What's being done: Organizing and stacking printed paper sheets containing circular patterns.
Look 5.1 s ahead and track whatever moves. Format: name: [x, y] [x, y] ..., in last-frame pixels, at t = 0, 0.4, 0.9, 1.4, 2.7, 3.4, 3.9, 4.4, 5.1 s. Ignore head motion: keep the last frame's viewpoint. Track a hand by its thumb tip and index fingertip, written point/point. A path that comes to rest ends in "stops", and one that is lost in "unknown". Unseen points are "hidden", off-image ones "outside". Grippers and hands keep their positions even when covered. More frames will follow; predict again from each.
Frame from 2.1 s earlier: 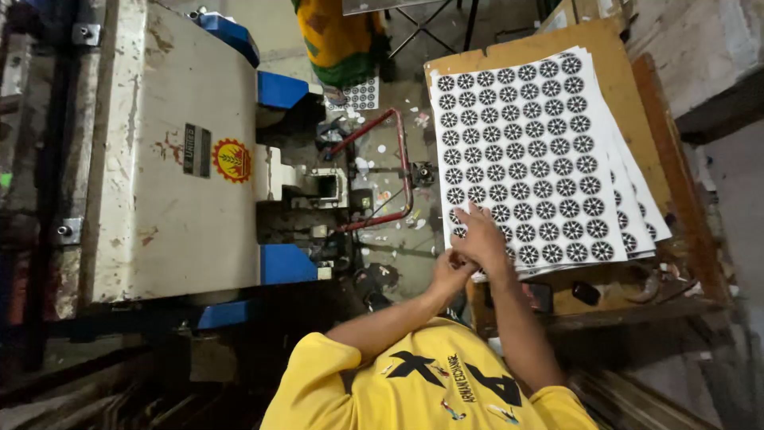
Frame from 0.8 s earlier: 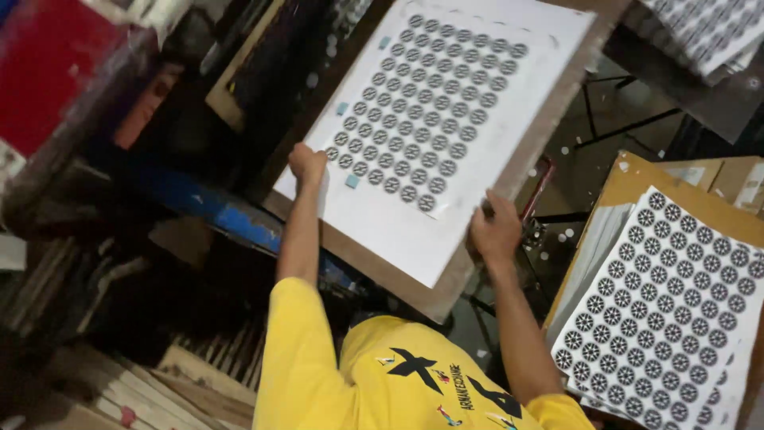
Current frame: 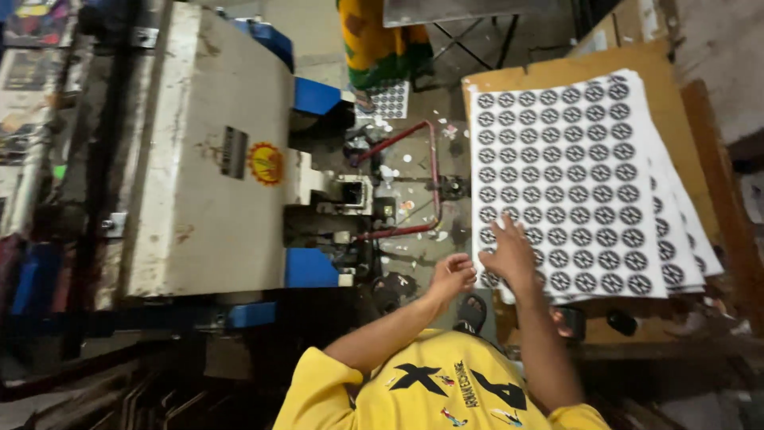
white sheet printed with black wheels: [561, 191] [544, 178] [363, 160] [278, 165] hidden [163, 187] [163, 187] hidden hidden
white sheet printed with black wheels: hidden hidden [480, 197] [480, 197] [557, 171] [267, 158] [248, 146] [178, 175] [178, 175]
white sheet printed with black wheels: hidden hidden hidden hidden hidden [517, 178] [517, 178] [517, 178] [548, 168]
left hand: [474, 266]/[472, 259] [499, 228]/[505, 222] [286, 233]/[294, 235] [229, 228]/[229, 232] [514, 238]/[514, 236] [264, 234]/[274, 234] [243, 213]/[244, 217] [244, 254]/[257, 255] [500, 250]/[500, 251]
right hand: [480, 255]/[493, 221] [591, 248]/[623, 235] [423, 208]/[419, 200] [317, 211]/[321, 191] [540, 237]/[565, 213] [409, 193]/[405, 179] [326, 186]/[325, 170] [455, 228]/[464, 195] [486, 231]/[503, 195]

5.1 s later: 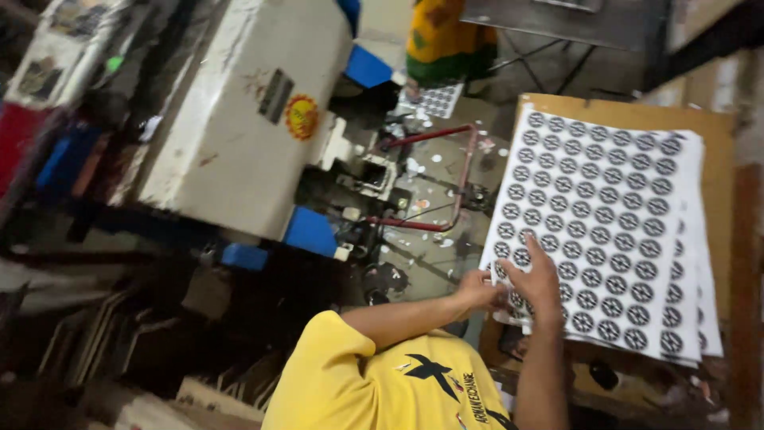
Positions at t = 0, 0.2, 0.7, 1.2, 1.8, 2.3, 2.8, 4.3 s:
white sheet printed with black wheels: [587, 229] [567, 207] [419, 162] [357, 119] hidden hidden hidden hidden
white sheet printed with black wheels: hidden hidden [546, 223] [546, 223] [546, 223] [534, 172] [504, 181] hidden
left hand: [507, 287]/[506, 287] [519, 265]/[522, 272] [350, 202]/[357, 205] [297, 159]/[291, 162] [264, 188]/[274, 199] [440, 244]/[435, 230] [452, 226]/[451, 228] [238, 194]/[248, 197]
right hand: [502, 264]/[532, 237] [586, 293]/[630, 279] [473, 232]/[477, 221] [395, 173]/[407, 151] [454, 230]/[491, 202] [449, 221]/[477, 186] [476, 213]/[497, 195] [501, 253]/[534, 239]

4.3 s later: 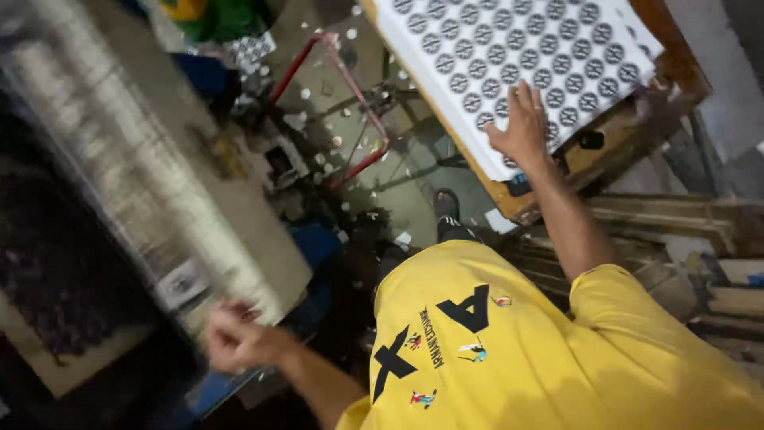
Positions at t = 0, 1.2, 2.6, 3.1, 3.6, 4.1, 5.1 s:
white sheet printed with black wheels: [513, 54] [427, 61] hidden hidden hidden hidden hidden
white sheet printed with black wheels: hidden [578, 40] [578, 40] [573, 30] [501, 65] [225, 158] hidden
left hand: [215, 309]/[228, 299] [401, 151]/[402, 147] [457, 210]/[452, 200] [534, 155]/[526, 152] [459, 156]/[463, 142] [227, 244]/[235, 247] [408, 222]/[410, 217]
right hand: [489, 123]/[511, 83] [526, 110]/[509, 88] [512, 170]/[518, 124] [523, 136]/[524, 100] [573, 151]/[572, 123] [346, 164]/[337, 147] [517, 186]/[528, 145]

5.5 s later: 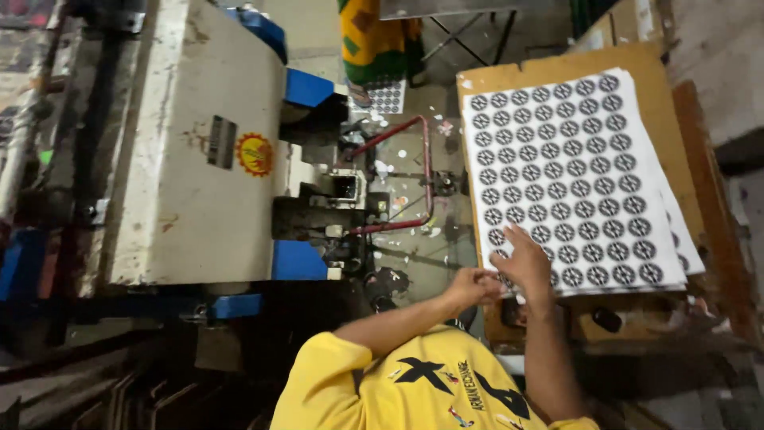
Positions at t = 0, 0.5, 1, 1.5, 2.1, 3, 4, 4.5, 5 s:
white sheet printed with black wheels: [561, 185] [520, 163] [327, 136] [290, 152] hidden hidden hidden hidden hidden
white sheet printed with black wheels: hidden [588, 181] [588, 181] [588, 181] [588, 181] [526, 155] [298, 142] hidden hidden
white sheet printed with black wheels: hidden hidden hidden hidden hidden [604, 171] [604, 171] [604, 171] [571, 163]
left hand: [503, 285]/[499, 282] [440, 225]/[444, 217] [243, 224]/[252, 228] [209, 231]/[204, 238] [403, 268]/[404, 262] [440, 209]/[446, 197] [212, 227]/[206, 230] [366, 245]/[370, 242] [525, 244]/[528, 246]
right hand: [496, 255]/[507, 228] [571, 261]/[570, 251] [355, 193]/[353, 175] [297, 220]/[294, 200] [485, 256]/[505, 219] [583, 240]/[577, 227] [319, 201]/[313, 181] [493, 241]/[514, 215] [512, 229]/[526, 200]

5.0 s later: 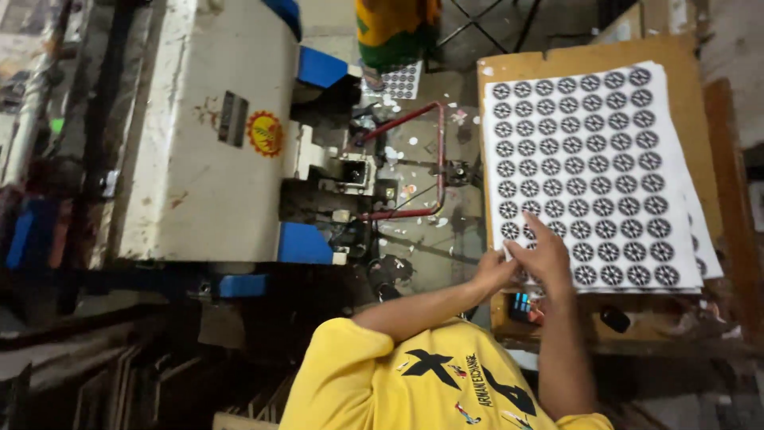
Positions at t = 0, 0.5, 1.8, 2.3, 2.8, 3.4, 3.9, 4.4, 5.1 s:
white sheet printed with black wheels: [581, 179] [522, 159] [217, 129] [217, 129] [217, 129] [217, 129] hidden hidden hidden
white sheet printed with black wheels: hidden [609, 188] [609, 188] [603, 173] [587, 162] [340, 102] [281, 123] hidden hidden
white sheet printed with black wheels: hidden hidden hidden hidden hidden [620, 175] [620, 175] [620, 175] [600, 152]
left hand: [523, 260]/[526, 262] [449, 210]/[456, 195] [256, 219]/[267, 218] [509, 272]/[511, 263] [528, 224]/[530, 220] [280, 188]/[287, 197] [226, 189]/[220, 195] [359, 226]/[364, 228] [569, 231]/[571, 234]
right hand: [511, 244]/[530, 216] [578, 253]/[566, 246] [495, 224]/[511, 202] [523, 244]/[536, 219] [653, 259]/[679, 244] [391, 173]/[396, 146] [325, 178]/[327, 146] [513, 245]/[540, 204] [608, 223]/[632, 199]

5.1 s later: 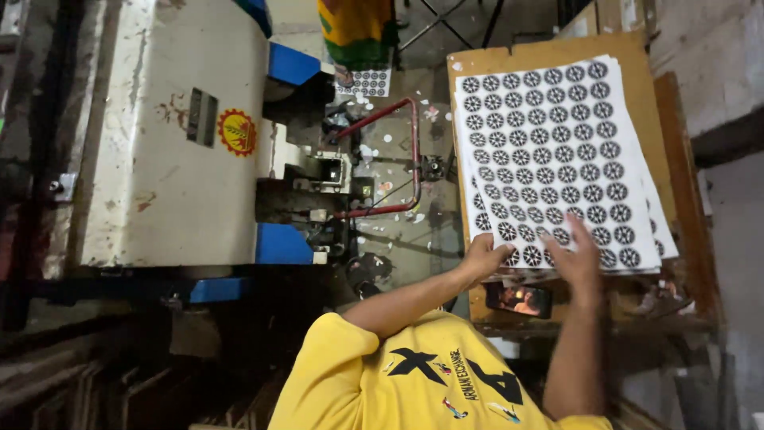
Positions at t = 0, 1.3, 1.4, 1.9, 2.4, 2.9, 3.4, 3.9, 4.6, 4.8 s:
white sheet printed with black wheels: [546, 165] [267, 111] [232, 113] hidden hidden hidden hidden hidden hidden hidden
white sheet printed with black wheels: hidden [573, 177] [573, 177] [573, 177] [564, 167] [553, 173] [317, 96] [258, 106] hidden hidden
left hand: [511, 245]/[513, 247] [201, 191]/[194, 199] [186, 189]/[192, 198] [429, 262]/[430, 258] [505, 269]/[476, 244] [492, 227]/[498, 233] [256, 158]/[255, 164] [204, 188]/[198, 192] [500, 268]/[499, 262] [535, 265]/[534, 265]
right hand: [546, 238]/[568, 215] [317, 174]/[312, 156] [346, 170]/[341, 155] [481, 259]/[501, 224] [491, 244]/[506, 209] [616, 255]/[644, 247] [372, 139]/[373, 122] [372, 165]/[368, 146] [525, 250]/[540, 223] [536, 240]/[554, 216]

